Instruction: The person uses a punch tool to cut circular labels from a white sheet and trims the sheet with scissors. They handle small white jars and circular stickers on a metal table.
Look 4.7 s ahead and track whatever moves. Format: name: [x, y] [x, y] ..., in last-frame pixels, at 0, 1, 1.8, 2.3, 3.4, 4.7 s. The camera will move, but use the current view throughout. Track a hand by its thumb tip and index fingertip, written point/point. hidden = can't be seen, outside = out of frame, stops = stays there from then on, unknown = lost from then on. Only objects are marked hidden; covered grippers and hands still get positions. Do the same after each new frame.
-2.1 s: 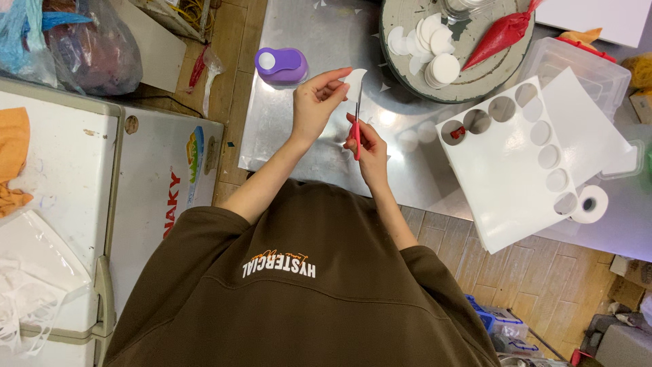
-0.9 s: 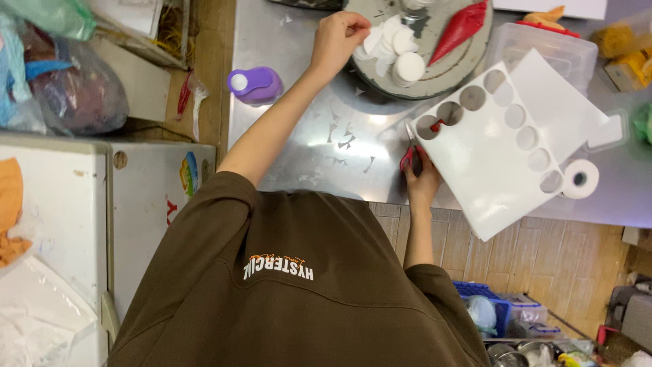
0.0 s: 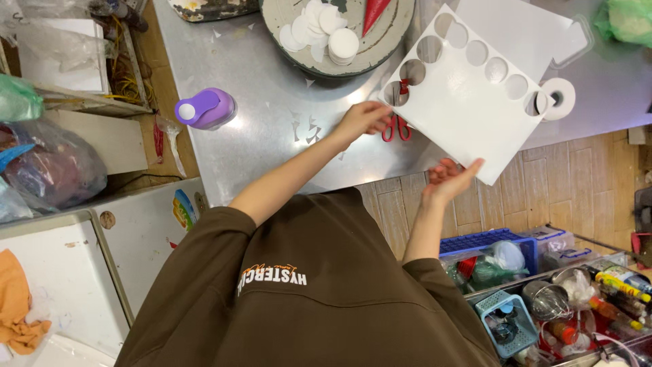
purple circle punch: [206, 108] [206, 108] [206, 108] [216, 112] [243, 140] [252, 149]
white sheet with punched holes: [467, 97] [361, 99] [257, 149] [276, 142] [264, 152] [263, 138]
left hand: [385, 110]/[386, 113] [315, 100]/[318, 87] [188, 105]/[202, 104] [191, 115]/[185, 105] [192, 114]/[186, 114] [201, 122]/[190, 119]
right hand: [480, 161]/[462, 155] [429, 143]/[424, 111] [296, 157]/[294, 151] [292, 149]/[293, 148] [279, 156]/[285, 159] [280, 144]/[293, 150]

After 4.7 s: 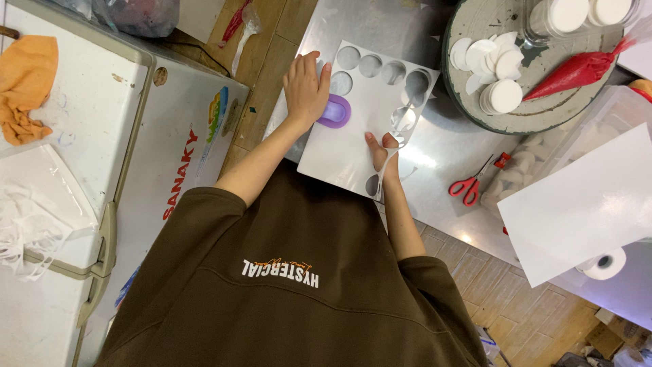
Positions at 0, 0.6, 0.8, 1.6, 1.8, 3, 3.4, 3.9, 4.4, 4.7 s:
white sheet with punched holes: [365, 120] [364, 125] [366, 125] [373, 103] [373, 103] [376, 94] [381, 86] stops
left hand: [328, 67]/[318, 55] [326, 68]/[319, 58] [320, 74]/[319, 68] [329, 72]/[321, 71] [330, 72]/[322, 71] [330, 81]/[323, 82] [332, 76]/[325, 83] [331, 75]/[324, 82] [328, 73]/[322, 80] [321, 77]/[321, 83]
right hand: [368, 133]/[373, 145] [366, 136]/[374, 148] [367, 136]/[375, 149] [375, 119]/[381, 129] [375, 117]/[378, 126] [377, 110]/[383, 121] [384, 99]/[386, 109] stops

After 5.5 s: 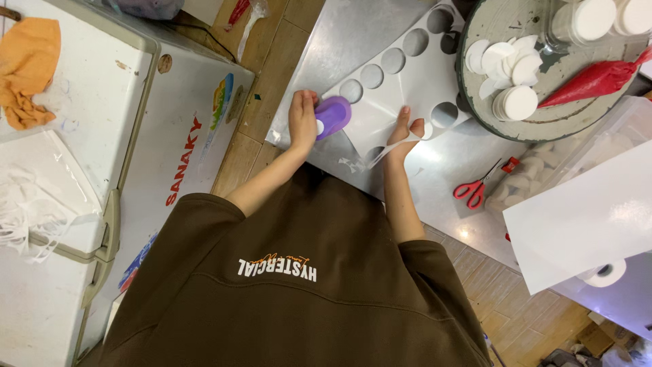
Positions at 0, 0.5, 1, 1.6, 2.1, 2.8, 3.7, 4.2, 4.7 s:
white sheet with punched holes: [402, 92] [406, 110] [401, 111] [441, 159] [412, 192] [384, 223] [400, 181] [379, 157] [379, 155]
left hand: [309, 91]/[314, 95] [322, 98]/[324, 92] [317, 108]/[322, 110] [334, 98]/[329, 90] [355, 181]/[359, 177] [327, 177]/[332, 171] [351, 89]/[340, 81] [347, 76]/[342, 71] [348, 69]/[344, 60]
right hand: [406, 106]/[402, 118] [402, 128]/[398, 143] [399, 130]/[396, 144] [432, 166]/[426, 170] [386, 209]/[389, 205] [353, 210]/[337, 202] [368, 166]/[364, 163] [351, 148]/[348, 148] [349, 144]/[343, 142]

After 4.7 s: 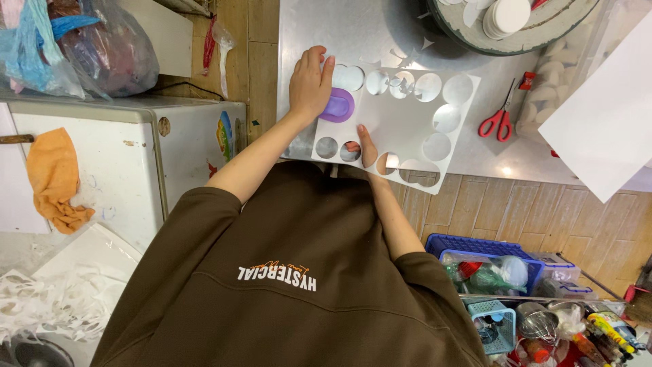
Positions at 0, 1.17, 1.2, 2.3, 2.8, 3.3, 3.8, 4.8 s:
purple circle punch: [333, 104] [337, 107] [337, 110] [336, 119] [338, 115] [343, 109] [343, 130] [365, 304]
white sheet with punched holes: [394, 124] [391, 121] [395, 120] [402, 113] [399, 114] [396, 117] [409, 115] [464, 161]
left hand: [331, 59]/[324, 52] [336, 74]/[329, 65] [338, 76]/[330, 65] [340, 79]/[328, 71] [340, 78]/[329, 72] [332, 79]/[328, 77] [342, 89]/[330, 75] [387, 191]/[400, 159]
right hand: [361, 127]/[354, 128] [363, 140]/[363, 144] [363, 138]/[364, 141] [366, 129]/[367, 131] [365, 131]/[365, 132] [366, 131]/[365, 133] [375, 131]/[373, 133] [409, 172]/[402, 167]

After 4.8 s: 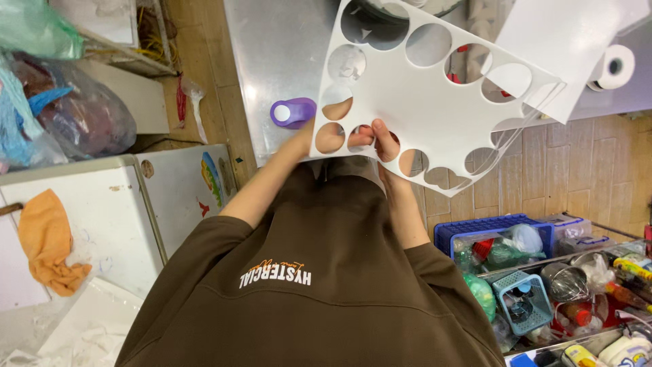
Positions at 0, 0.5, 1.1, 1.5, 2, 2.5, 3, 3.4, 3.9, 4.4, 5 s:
red-handled scissors: [458, 63] [458, 63] [458, 63] [450, 74] [425, 94] [361, 108] [354, 114] [379, 117] [365, 101] [365, 91] [377, 95]
white sheet with punched holes: [423, 97] [387, 111] [288, 59] [245, 59] [255, 28] [282, 38] [265, 45] [277, 39] [285, 59] [279, 57] [277, 44]
left hand: [359, 139]/[362, 106] [335, 108]/[351, 104] [292, 89]/[291, 82] [264, 80]/[266, 76] [275, 50]/[308, 45] [306, 52]/[328, 62] [297, 55]/[312, 58] [304, 55]/[326, 52] [318, 73]/[339, 82] [308, 73]/[326, 82] [300, 63]/[306, 56]
right hand: [376, 122]/[370, 122] [369, 158]/[368, 153] [386, 102]/[387, 94] [432, 90]/[452, 82] [421, 105]/[432, 88] [348, 127]/[349, 101] [344, 132]/[343, 119] [363, 130]/[360, 114] [348, 111]/[348, 108] [358, 102]/[350, 99] [367, 114]/[356, 105]

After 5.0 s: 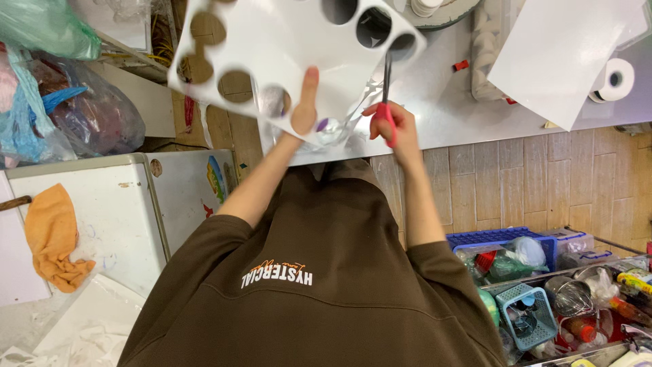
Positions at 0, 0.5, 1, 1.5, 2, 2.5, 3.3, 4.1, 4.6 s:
red-handled scissors: [386, 104] [397, 132] [380, 120] [380, 122] [374, 125] [377, 113] [377, 104] [389, 98] [384, 92]
white sheet with punched holes: [290, 53] [301, 44] [315, 53] [316, 53] [312, 51] [318, 54] [328, 62] [331, 67] [333, 77]
left hand: [312, 72]/[318, 65] [307, 51]/[312, 52] [319, 65]/[323, 62] [320, 64]/[324, 66] [321, 62]/[325, 60] [328, 74]/[331, 75] [335, 93]/[339, 95] [329, 83]/[334, 83] [333, 97]/[338, 100]
right hand: [376, 123]/[365, 114] [394, 155]/[382, 145] [375, 138]/[364, 129] [373, 142]/[366, 130] [365, 145]/[360, 131] [359, 130]/[364, 126] [369, 119]/[360, 106] [374, 109]/[372, 106] [380, 106]/[366, 101]

